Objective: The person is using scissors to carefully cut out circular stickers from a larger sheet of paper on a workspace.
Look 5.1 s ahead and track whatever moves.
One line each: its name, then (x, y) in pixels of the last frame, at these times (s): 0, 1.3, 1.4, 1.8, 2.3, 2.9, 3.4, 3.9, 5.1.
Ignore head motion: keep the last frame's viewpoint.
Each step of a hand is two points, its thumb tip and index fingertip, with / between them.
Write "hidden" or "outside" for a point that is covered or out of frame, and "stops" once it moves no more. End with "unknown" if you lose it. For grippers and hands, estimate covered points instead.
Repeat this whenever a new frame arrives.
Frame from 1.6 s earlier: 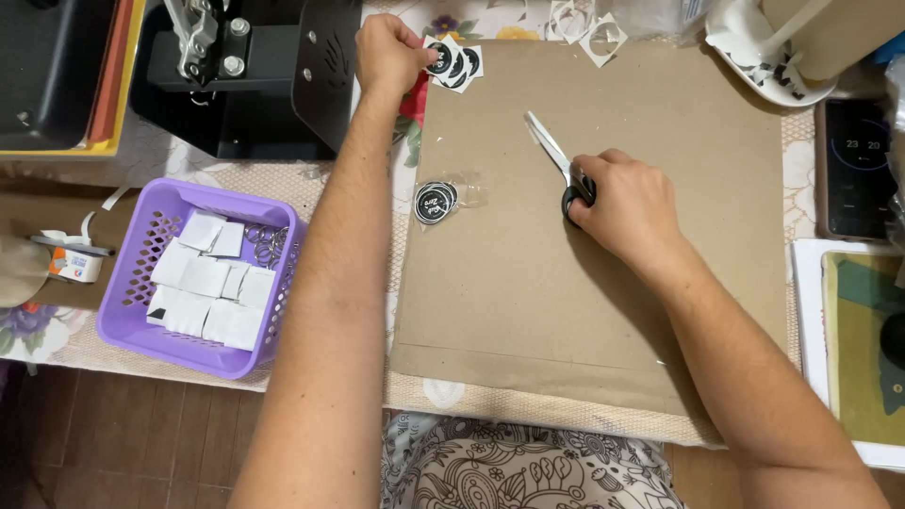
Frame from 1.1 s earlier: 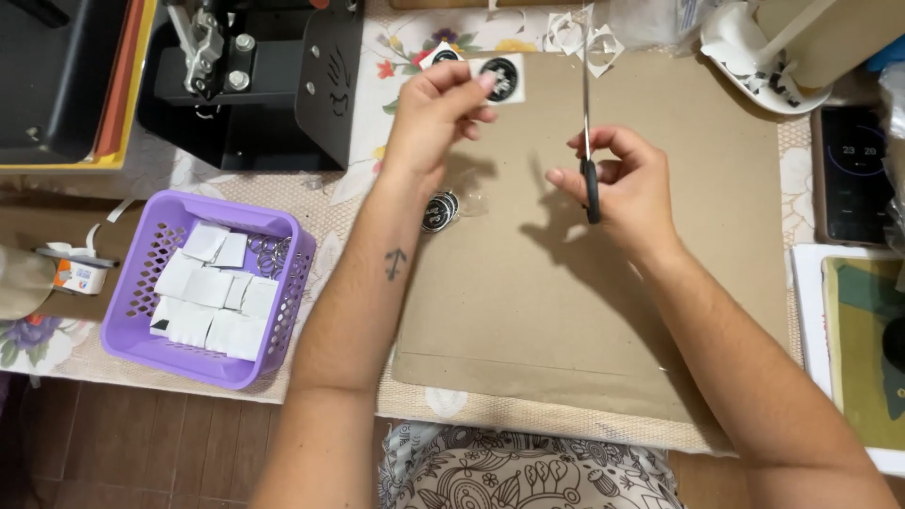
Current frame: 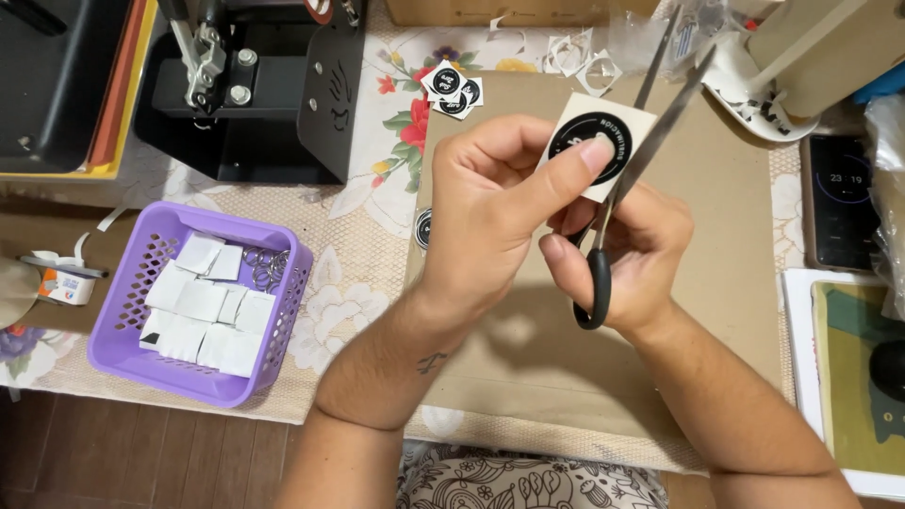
round black logo sticker: (590, 147) (585, 148) (585, 148) (581, 146) (578, 142) (573, 135) (581, 152) (578, 154) (553, 158)
left hand: (600, 148)/(590, 174) (595, 149)/(583, 170) (593, 149)/(586, 166) (591, 148)/(578, 178) (588, 141)/(578, 157) (580, 135)/(571, 147) (596, 144)/(599, 153) (593, 147)/(596, 156) (572, 149)/(568, 164)

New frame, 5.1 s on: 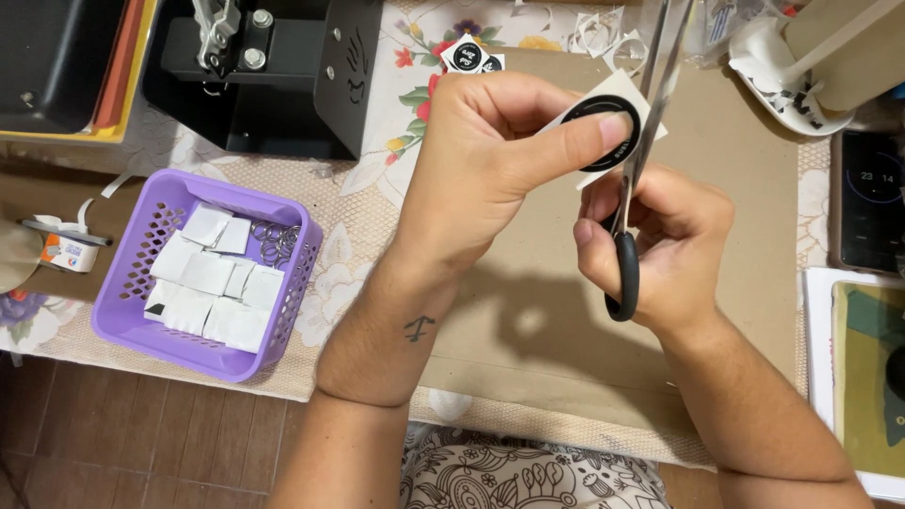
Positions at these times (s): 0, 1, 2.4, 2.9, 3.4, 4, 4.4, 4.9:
black-handled scissors: (626, 191) (648, 186) (644, 187) (636, 187) (649, 180) (647, 185) stops
round black logo sticker: (600, 133) (631, 125) (617, 128) (596, 128) (631, 107) (625, 120) (622, 121) (613, 119)
left hand: (623, 123)/(615, 140) (638, 120)/(641, 114) (636, 121)/(625, 152) (612, 119)/(589, 143) (640, 118)/(645, 103) (637, 118)/(632, 131) (636, 115)/(631, 128) (630, 113)/(628, 134)
right hand: (581, 219)/(596, 220) (592, 211)/(610, 215) (597, 215)/(610, 214) (592, 223)/(604, 220) (594, 206)/(612, 216) (597, 216)/(611, 216) stops

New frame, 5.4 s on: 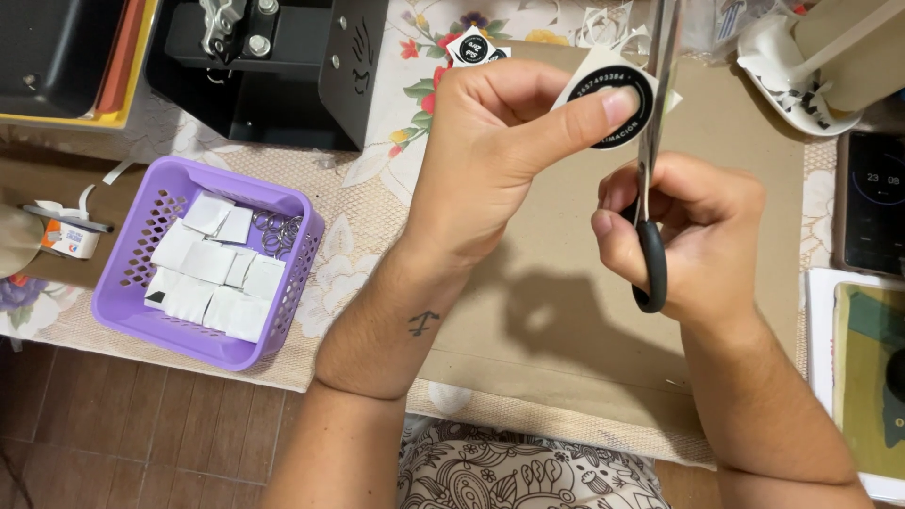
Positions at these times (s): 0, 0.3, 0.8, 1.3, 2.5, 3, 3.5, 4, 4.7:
black-handled scissors: (643, 178) (654, 172) (664, 175) (660, 178) (650, 178) (649, 178) (650, 178) (652, 182) (667, 175)
round black logo sticker: (609, 107) (632, 97) (640, 120) (631, 119) (625, 116) (624, 116) (615, 115) (609, 115) (638, 105)
left hand: (628, 98)/(613, 129) (643, 100)/(641, 97) (656, 110)/(648, 148) (648, 117)/(647, 121) (643, 108)/(641, 115) (642, 107)/(635, 123) (635, 108)/(622, 129) (627, 112)/(606, 143) (645, 106)/(649, 86)
right hand: (598, 212)/(612, 213) (599, 203)/(617, 205) (606, 204)/(624, 203) (612, 209)/(623, 207) (597, 208)/(615, 208) (598, 207)/(616, 209) (606, 216)/(619, 213) (610, 220)/(623, 217) (616, 207)/(629, 206)

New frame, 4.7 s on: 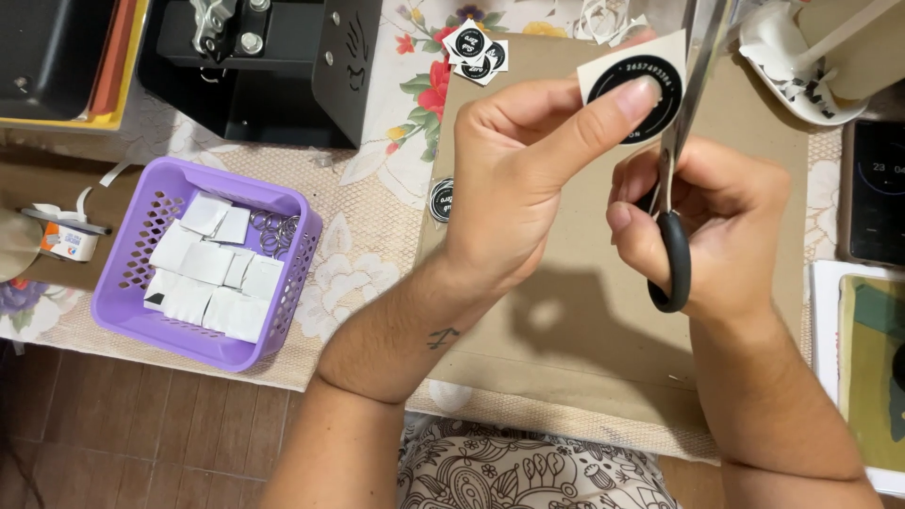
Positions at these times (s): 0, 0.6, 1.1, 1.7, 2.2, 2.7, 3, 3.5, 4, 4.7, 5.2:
round black logo sticker: (635, 99) (636, 106) (621, 108) (627, 90) (626, 103) (620, 103) (612, 105) (627, 92) (634, 112) (624, 112) (611, 116)
left hand: (643, 100)/(647, 79) (648, 109)/(655, 97) (633, 107)/(640, 93) (647, 98)/(647, 88) (646, 106)/(644, 120) (641, 105)/(647, 119) (638, 110)/(633, 124) (642, 93)/(643, 73) (648, 108)/(651, 102) (640, 110)/(646, 101) (630, 114)/(623, 115)
right hand: (615, 203)/(628, 202) (618, 202)/(634, 199) (615, 212)/(628, 209) (603, 201)/(619, 204) (606, 204)/(620, 203) (608, 208)/(621, 204) (609, 214)/(625, 211) (606, 205)/(621, 206) (606, 204)/(624, 199) (613, 212)/(626, 209) (614, 222)/(628, 221)

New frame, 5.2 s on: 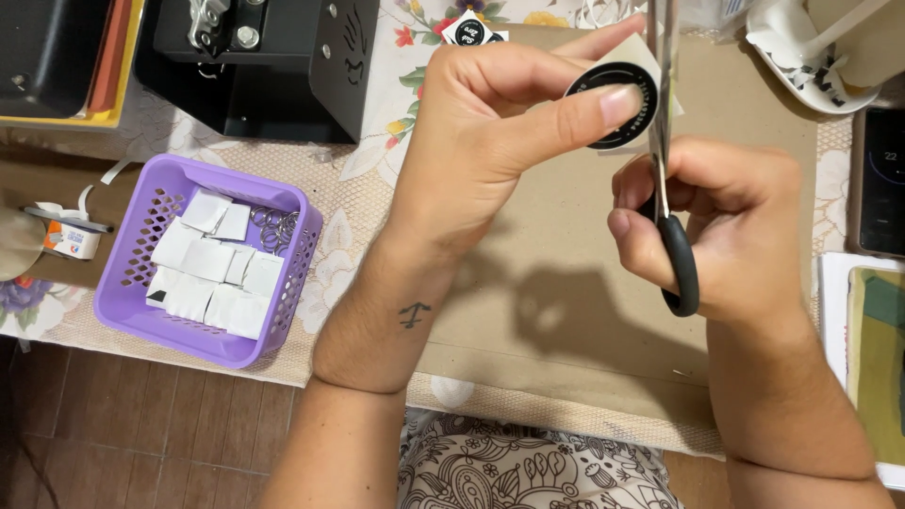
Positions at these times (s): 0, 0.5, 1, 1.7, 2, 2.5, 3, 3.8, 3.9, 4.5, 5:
round black logo sticker: (611, 105) (632, 92) (634, 105) (615, 107) (601, 112) (626, 86) (627, 103) (608, 111) (602, 113) (632, 98) (628, 99)
left hand: (630, 102)/(623, 104) (647, 95)/(649, 76) (653, 108)/(651, 111) (640, 114)/(634, 94) (623, 121)/(614, 109) (638, 86)/(643, 81) (645, 101)/(649, 100) (630, 111)/(624, 108) (622, 115)/(616, 112) (648, 99)/(653, 93) (645, 95)/(650, 96)
right hand: (616, 215)/(629, 214) (617, 196)/(628, 194) (614, 199)/(630, 195) (613, 210)/(627, 206) (613, 218)/(630, 218) (618, 199)/(630, 199) (612, 201)/(629, 197) (614, 213)/(630, 211) (615, 215)/(627, 218) (615, 200)/(629, 197) (617, 202)/(632, 200)

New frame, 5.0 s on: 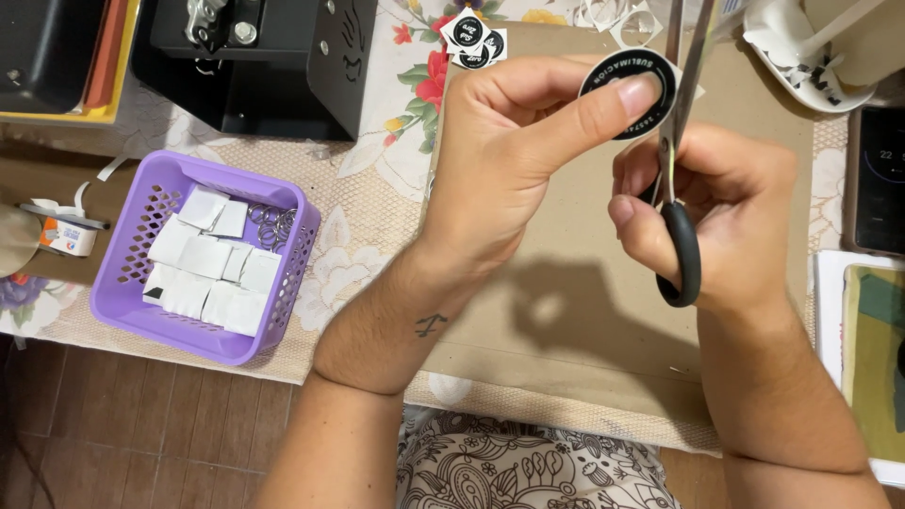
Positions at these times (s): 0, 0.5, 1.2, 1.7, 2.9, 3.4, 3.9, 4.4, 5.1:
black-handled scissors: (667, 158) (665, 158) (660, 159) (655, 163) (713, 147) (728, 120) (712, 103) (645, 11) (628, 110)
round black logo sticker: (628, 93) (620, 90) (609, 91) (604, 107) (598, 105) (607, 99) (596, 99) (553, 227) (517, 241)
white paper offcut strip: hidden hidden hidden hidden hidden (624, 149) (624, 145) (606, 91) (591, 44)
left hand: (644, 89)/(650, 91) (636, 88)/(640, 92) (628, 88)/(614, 108) (626, 105)/(613, 115) (621, 102)/(603, 113) (628, 97)/(604, 113) (617, 99)/(571, 124) (554, 240)/(538, 224) (480, 30)/(449, 2)
right hand: (616, 198)/(631, 197) (619, 199)/(631, 196) (611, 201)/(627, 198) (611, 204)/(626, 207) (635, 174)/(663, 176) (626, 163)/(683, 164) (628, 141)/(679, 143) (652, 22)/(640, 6) (591, 127)/(603, 126)

